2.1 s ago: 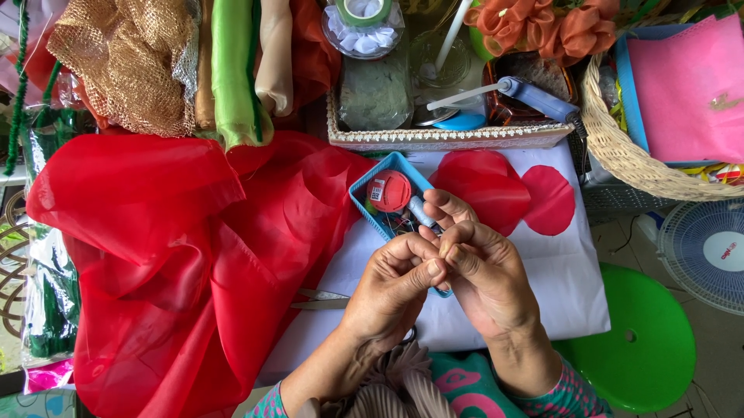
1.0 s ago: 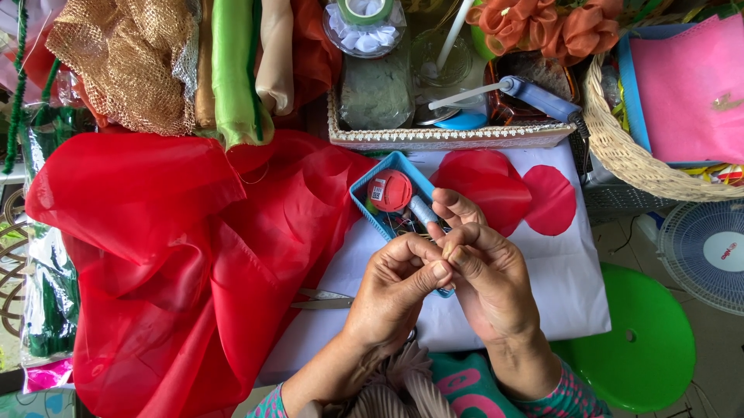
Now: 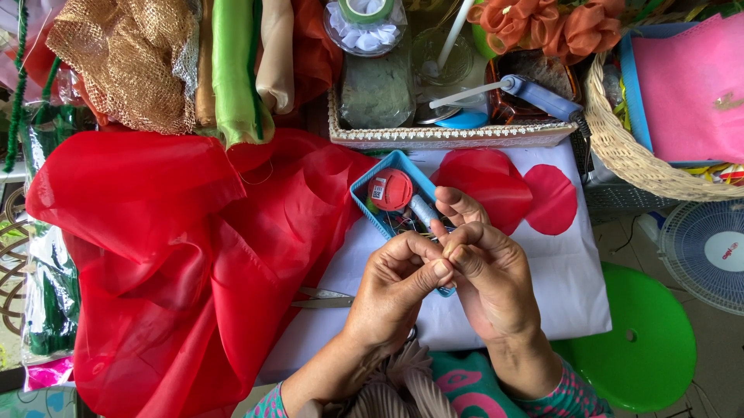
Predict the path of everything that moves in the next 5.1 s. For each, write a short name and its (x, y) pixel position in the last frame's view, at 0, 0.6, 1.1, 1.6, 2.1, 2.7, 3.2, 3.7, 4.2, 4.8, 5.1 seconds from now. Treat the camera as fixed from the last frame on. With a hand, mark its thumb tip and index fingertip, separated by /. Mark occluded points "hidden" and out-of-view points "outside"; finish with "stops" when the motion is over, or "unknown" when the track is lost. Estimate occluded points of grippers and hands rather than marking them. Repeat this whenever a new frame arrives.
right hand: (456, 250)/(453, 260) (455, 253)/(453, 261) (457, 255)/(453, 264) (459, 256)/(455, 264) (458, 257)/(453, 265) (457, 257)/(454, 267) (456, 258)/(453, 269) (455, 261)/(453, 268) (455, 263)/(452, 265) stops

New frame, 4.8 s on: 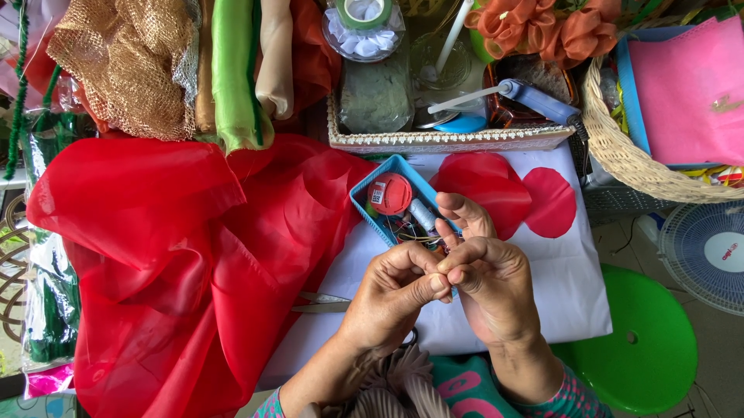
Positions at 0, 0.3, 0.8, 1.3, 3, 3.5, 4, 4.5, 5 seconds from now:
thin sewing needle: (439, 273) (439, 273) (441, 270) (444, 271) (380, 288) (388, 294) (397, 299) (429, 291) (424, 287)
fine sewing thread: (442, 271) (442, 271) (444, 266) (448, 268) hidden hidden hidden (448, 289) (432, 288)
left hand: (445, 279)/(438, 282) (443, 280)/(437, 282) (443, 278)/(437, 281) (439, 275)/(433, 277) (373, 284)/(370, 283) (382, 292)/(378, 289) (392, 296)/(389, 294) (427, 296)/(429, 271) (418, 283)/(417, 287)
right hand: (453, 272)/(448, 272) (454, 273)/(447, 271) (454, 267)/(452, 266) (459, 266)/(456, 268) (444, 396)/(516, 405) unknown

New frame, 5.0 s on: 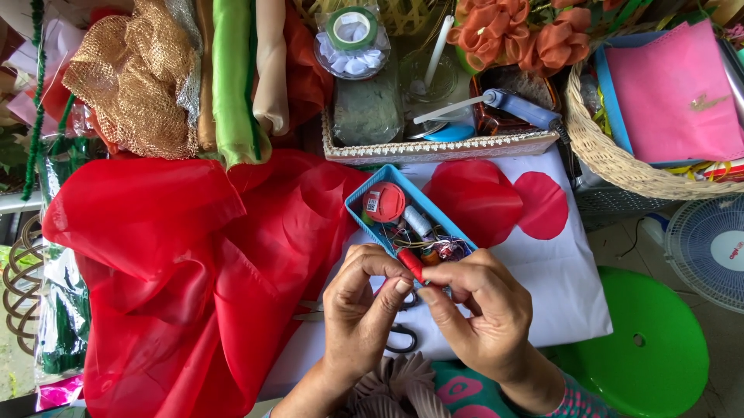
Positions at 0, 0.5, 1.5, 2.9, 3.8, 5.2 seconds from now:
thin sewing needle: (412, 282) (406, 271) (426, 267) (428, 270) (430, 270) (433, 276)
fine sewing thread: (420, 283) (411, 275) (428, 261) (430, 265) (431, 265) (432, 271)
left hand: (405, 278)/(405, 283) (404, 273)/(402, 283) (425, 274)/(419, 271) (425, 273)/(422, 278) (429, 274)/(422, 276) (436, 280)/(427, 282)
right hand: (427, 289)/(430, 273) (411, 283)/(417, 266) (438, 257)/(432, 259) (437, 259)/(431, 265) (438, 259)/(433, 270) (441, 265)/(436, 278)

